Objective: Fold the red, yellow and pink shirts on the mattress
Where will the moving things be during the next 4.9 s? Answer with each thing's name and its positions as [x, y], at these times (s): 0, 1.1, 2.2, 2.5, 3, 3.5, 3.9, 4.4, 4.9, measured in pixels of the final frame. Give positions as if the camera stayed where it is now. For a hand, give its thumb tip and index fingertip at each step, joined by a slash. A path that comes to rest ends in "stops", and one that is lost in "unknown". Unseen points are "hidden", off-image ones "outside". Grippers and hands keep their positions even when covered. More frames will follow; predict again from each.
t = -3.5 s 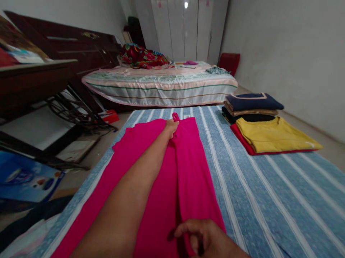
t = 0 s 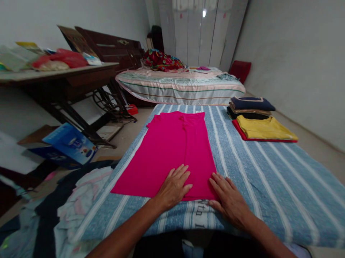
pink shirt: [171, 148] [171, 148] [171, 148] [171, 148] [171, 148] [171, 148] [172, 142] stops
left hand: [189, 186]/[191, 174] [195, 163]/[198, 156] [197, 140]/[199, 138] [204, 133]/[203, 129] [205, 135]/[203, 130] [202, 135]/[201, 127] [186, 115]/[186, 116] [183, 112]/[183, 114] [188, 113]/[187, 113]
right hand: [209, 201]/[209, 181] [197, 165]/[200, 154] [194, 151]/[198, 143] [193, 153]/[196, 146] [194, 155]/[197, 151] [198, 122]/[195, 120] [196, 124]/[193, 124] stops

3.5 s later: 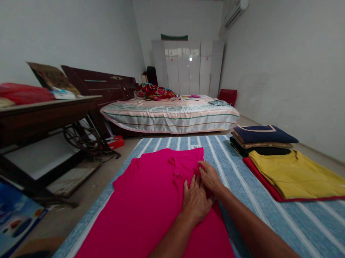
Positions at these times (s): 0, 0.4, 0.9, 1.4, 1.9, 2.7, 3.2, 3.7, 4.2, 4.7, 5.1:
pink shirt: [159, 201] [164, 200] [161, 193] [164, 195] [172, 197] [173, 194] [173, 196] [165, 195] [161, 198] stops
left hand: [212, 196]/[208, 177] [183, 159]/[182, 158] [179, 152]/[179, 154] [185, 153]/[185, 152] [197, 151]/[196, 151] [200, 146]/[199, 147] [199, 147]/[199, 144] [198, 146]/[195, 145] [190, 153]/[189, 151] [182, 161]/[178, 160] [178, 158]/[177, 158]
right hand: [202, 169]/[196, 164] [199, 172]/[194, 171] [198, 172]/[194, 170] [197, 172]/[194, 166] stops

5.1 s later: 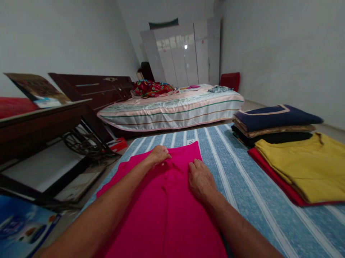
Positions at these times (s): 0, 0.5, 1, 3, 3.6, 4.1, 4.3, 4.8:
pink shirt: [156, 201] [160, 203] [164, 203] hidden [160, 204] stops
left hand: [170, 158]/[168, 159] [190, 154]/[193, 155] [191, 151]/[194, 149] unknown
right hand: [192, 174]/[190, 166] [192, 174]/[190, 165] [193, 174]/[190, 164] [192, 173]/[190, 166] [196, 156]/[193, 154] [197, 156]/[194, 153] stops

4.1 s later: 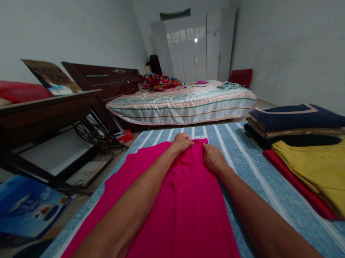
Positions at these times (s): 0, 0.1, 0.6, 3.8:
pink shirt: [164, 197] [165, 198] [165, 197] [175, 207]
left hand: [193, 146]/[191, 147] [193, 147]/[191, 147] [195, 145]/[194, 143] [208, 144]/[205, 143]

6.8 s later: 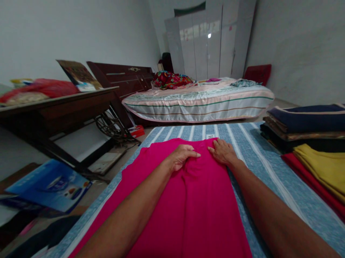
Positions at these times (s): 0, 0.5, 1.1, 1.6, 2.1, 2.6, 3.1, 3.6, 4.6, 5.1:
pink shirt: [172, 195] [172, 194] [171, 196] [172, 201] [172, 206] [167, 209] stops
left hand: [201, 157]/[194, 155] [190, 154]/[182, 154] [176, 158]/[177, 151] [179, 158]/[179, 151] [179, 159]/[179, 151] [181, 159]/[181, 152] [178, 154]/[181, 153] [174, 156]/[176, 156] [177, 163]/[177, 160] [178, 160]/[178, 160]

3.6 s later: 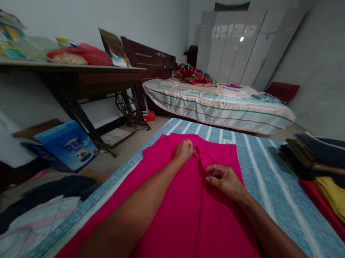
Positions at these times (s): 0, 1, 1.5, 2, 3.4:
left hand: [191, 148]/[193, 149] [192, 156]/[192, 153] [194, 153]/[194, 153] [193, 149]/[194, 149] [190, 152]/[194, 151]
right hand: [207, 178]/[205, 176] [206, 177]/[205, 179] [206, 173]/[205, 174] [208, 168]/[208, 171] [216, 183]/[216, 184]

